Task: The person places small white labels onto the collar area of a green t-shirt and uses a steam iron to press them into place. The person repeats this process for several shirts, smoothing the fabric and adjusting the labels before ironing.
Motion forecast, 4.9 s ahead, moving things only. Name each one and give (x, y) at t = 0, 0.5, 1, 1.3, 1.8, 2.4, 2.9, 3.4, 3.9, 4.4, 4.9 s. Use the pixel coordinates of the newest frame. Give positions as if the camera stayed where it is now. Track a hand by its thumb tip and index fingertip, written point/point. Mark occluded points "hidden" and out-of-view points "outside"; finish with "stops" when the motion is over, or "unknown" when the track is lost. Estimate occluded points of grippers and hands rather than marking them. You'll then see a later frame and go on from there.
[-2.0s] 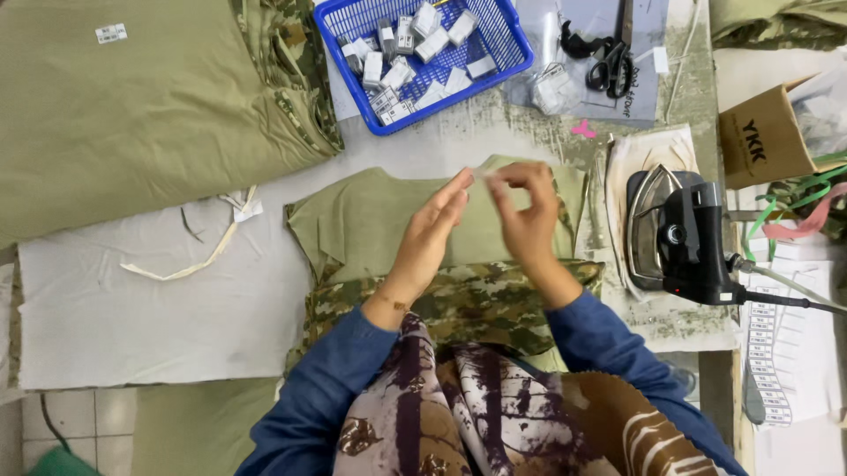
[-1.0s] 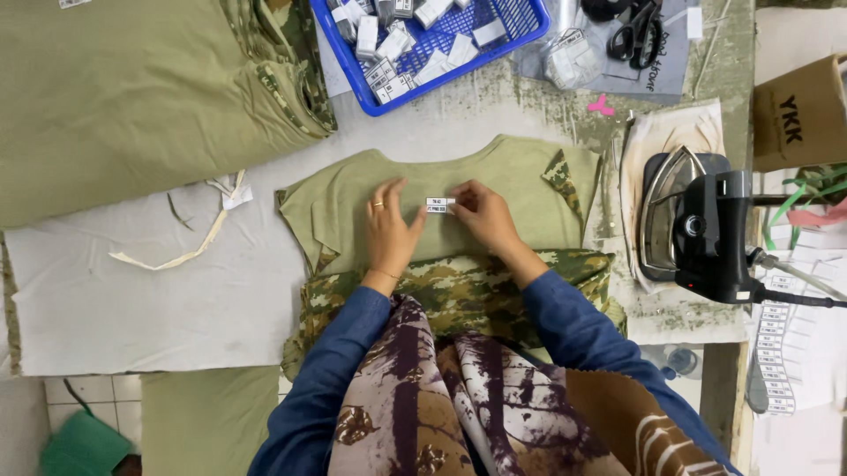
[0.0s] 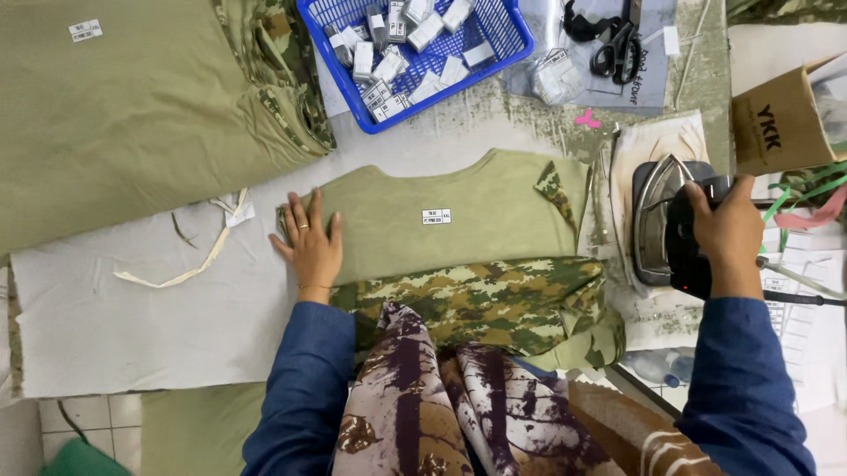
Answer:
black steam iron: (688, 233) (433, 227) (658, 220) (687, 231) (695, 232) stops
green and camouflage shirt panel: hidden hidden hidden hidden (448, 322) (451, 311) (441, 223) (443, 221) (446, 223) (442, 221) (437, 225)
left hand: (337, 216)/(316, 190) (304, 223)/(295, 217) (312, 221)/(307, 223) (293, 202)/(290, 204) (451, 330)/(443, 310) (365, 323)/(363, 311) (359, 201)/(345, 197) (386, 209)/(376, 188) (407, 227)/(396, 195) (395, 218)/(380, 186) (516, 314)/(526, 282)
right hand: (692, 184)/(730, 189) (388, 247)/(389, 212) (650, 166)/(683, 164) (695, 174)/(732, 174) (453, 318)/(458, 317) (544, 306)/(537, 290) (536, 174)/(537, 171) (535, 164)/(555, 159) (542, 168)/(554, 167) (550, 189)/(576, 160) (571, 301)/(570, 295)

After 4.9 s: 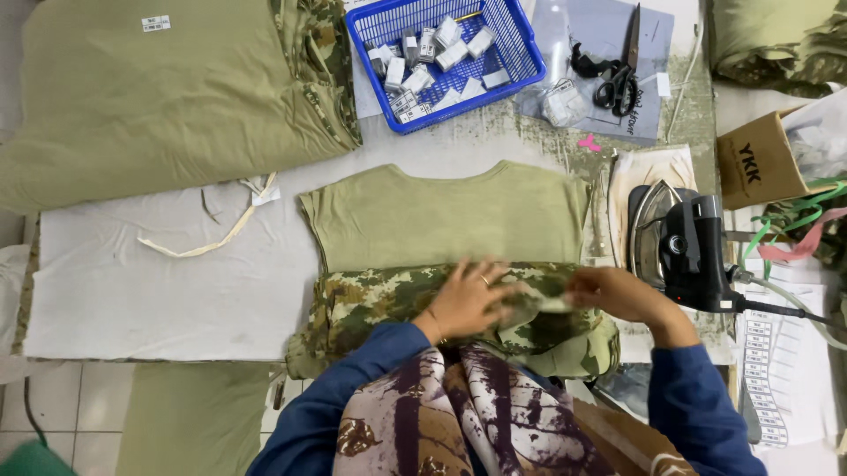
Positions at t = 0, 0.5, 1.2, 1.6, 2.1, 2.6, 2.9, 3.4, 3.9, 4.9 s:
small white label: hidden hidden (553, 104) (564, 98) (464, 242) (455, 248) (465, 258) (453, 272) (451, 243) (445, 217)
left hand: (516, 312)/(526, 284) (474, 299)/(472, 299) (474, 298)/(477, 293) (474, 297)/(474, 293) (475, 238)/(485, 238) (468, 254)/(462, 255) (482, 280)/(467, 257) (465, 283)/(442, 228) (445, 235)/(430, 211) (434, 225)/(395, 182)
right hand: (568, 300)/(567, 297) (573, 136)/(579, 131) (566, 112)/(563, 118) (571, 113)/(572, 109) (475, 255)/(473, 250) (496, 266)/(500, 248) (488, 261)/(490, 246) (460, 272)/(479, 225) (461, 242)/(462, 234) (457, 216)/(474, 211)

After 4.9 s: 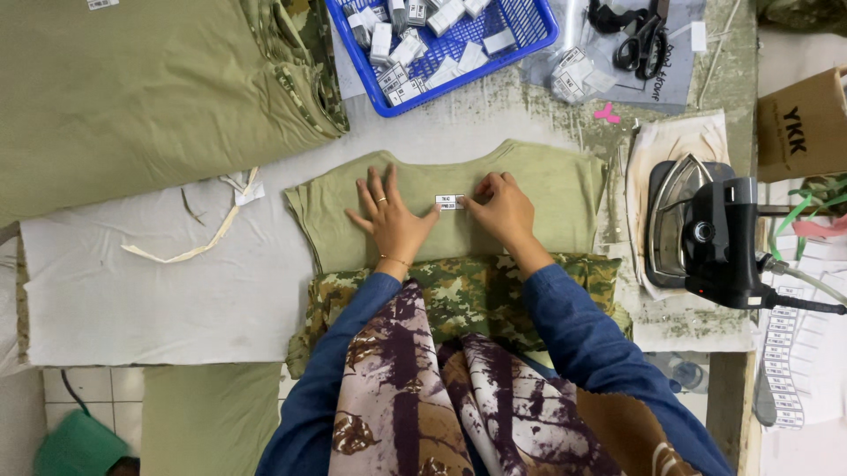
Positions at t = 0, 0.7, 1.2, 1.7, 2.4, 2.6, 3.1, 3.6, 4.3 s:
black steam iron: (711, 238) (666, 221) (450, 211) (689, 228) (708, 235) stops
green and camouflage shirt panel: hidden hidden hidden hidden (448, 287) (448, 281) (452, 283) (467, 254) (467, 206)
left hand: (436, 210)/(391, 166) (355, 195)/(329, 169) (331, 203)/(305, 179) (403, 255)/(392, 235) (439, 292)/(441, 278) (444, 305)/(440, 292) (441, 304)/(440, 290) (362, 269)/(361, 254) (421, 212)/(431, 179)
right hand: (460, 201)/(480, 195) (659, 167)/(699, 176) (409, 213)/(425, 180) (690, 173)/(723, 191) (453, 311)/(462, 303) (454, 295)/(468, 297) (481, 304)/(472, 290) (575, 253)/(574, 235) (539, 180)/(548, 155)

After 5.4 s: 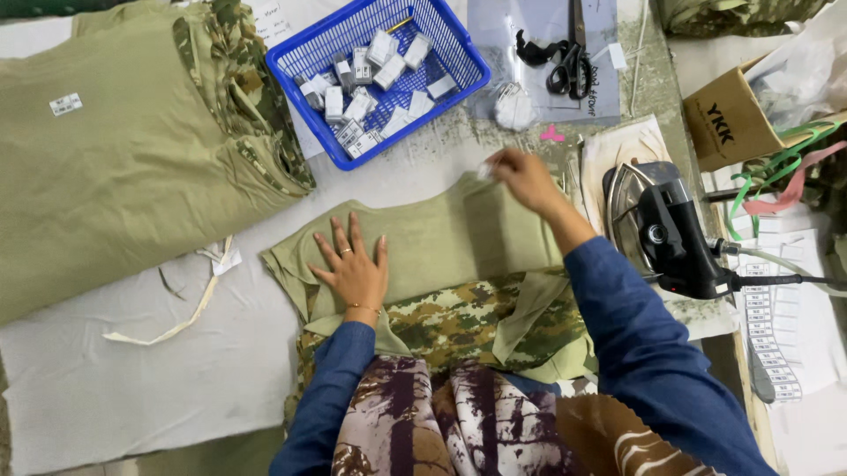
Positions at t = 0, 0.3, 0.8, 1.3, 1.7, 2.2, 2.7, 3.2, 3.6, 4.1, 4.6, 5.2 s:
black steam iron: (667, 237) (667, 237) (667, 237) (667, 237) (667, 237) (667, 237) (667, 237) (651, 230) stops
small white label: (486, 171) (446, 255) (446, 255) (431, 244) (422, 242) stops
left hand: (383, 241)/(353, 217) (359, 241)/(319, 228) (355, 244)/(316, 231) (357, 245)/(318, 231) (402, 251)/(358, 221) (410, 251)/(362, 218) (404, 247)/(371, 218) (332, 245)/(305, 224) (331, 245)/(305, 226) (361, 254)/(324, 226) outside outside
right hand: (494, 171)/(488, 164) (488, 202)/(478, 185) (484, 178)/(486, 169) (448, 249)/(447, 236) (436, 242)/(451, 230) (437, 237)/(453, 228) (439, 240)/(451, 228) (652, 180)/(680, 179) (642, 190)/(671, 185) (644, 192)/(671, 186) (642, 192)/(670, 187) (640, 190)/(661, 184)

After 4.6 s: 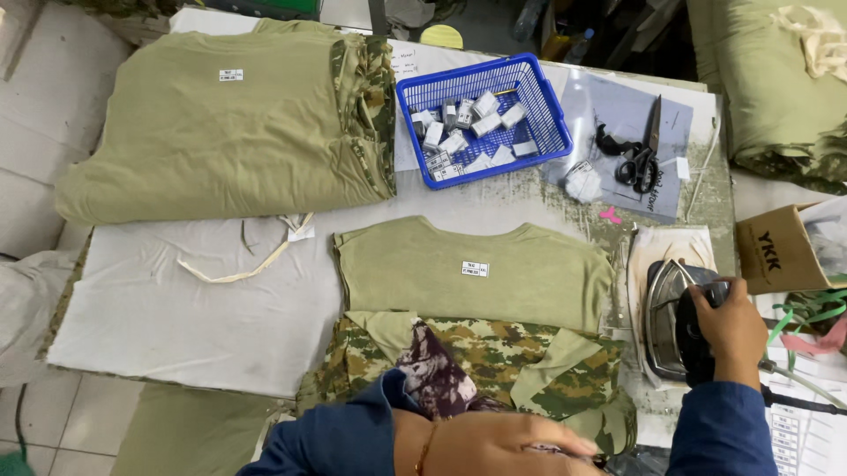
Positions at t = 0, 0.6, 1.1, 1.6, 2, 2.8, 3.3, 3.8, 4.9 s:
black steam iron: (691, 325) (689, 326) (591, 289) (538, 276) (689, 324) (711, 332) stops
green and camouflage shirt panel: hidden hidden hidden hidden hidden (477, 337) (474, 274) (477, 275) (467, 277)
left hand: outside outside (443, 316)/(433, 292) (443, 329)/(437, 312) (451, 336)/(447, 316) (446, 361)/(451, 350) (402, 233)/(397, 226) (417, 237)/(423, 213) (412, 278)/(404, 250)
right hand: (694, 286)/(721, 290) (692, 283)/(713, 286) (561, 273)/(571, 251) (504, 254)/(520, 238) (704, 275)/(737, 286) (502, 355)/(504, 338) (547, 252)/(552, 242) (531, 248)/(533, 237) (573, 210)/(583, 195)

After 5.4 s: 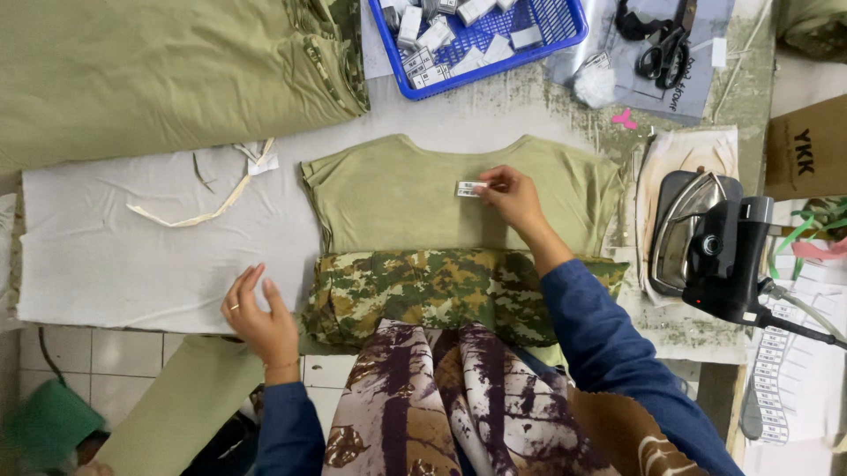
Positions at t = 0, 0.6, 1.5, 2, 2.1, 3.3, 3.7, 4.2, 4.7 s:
black steam iron: (717, 251) (717, 251) (702, 257) (493, 201) (456, 204) (721, 256) stops
green and camouflage shirt panel: hidden hidden hidden hidden hidden (467, 273) (469, 218) (466, 196) (461, 196)
left hand: (267, 280)/(264, 266) (445, 200)/(405, 155) (383, 187)/(362, 157) (367, 179)/(355, 159) (362, 181)/(352, 160) (448, 291)/(450, 267) (370, 209)/(360, 196) (380, 146)/(365, 143) (409, 184)/(386, 158)
right hand: (475, 193)/(481, 177) (474, 198)/(500, 191) (719, 212)/(759, 200) (450, 211)/(458, 171) (408, 201)/(416, 162) (478, 271)/(490, 271) (575, 220)/(572, 199) (566, 149)/(577, 145) (590, 83)/(599, 76)

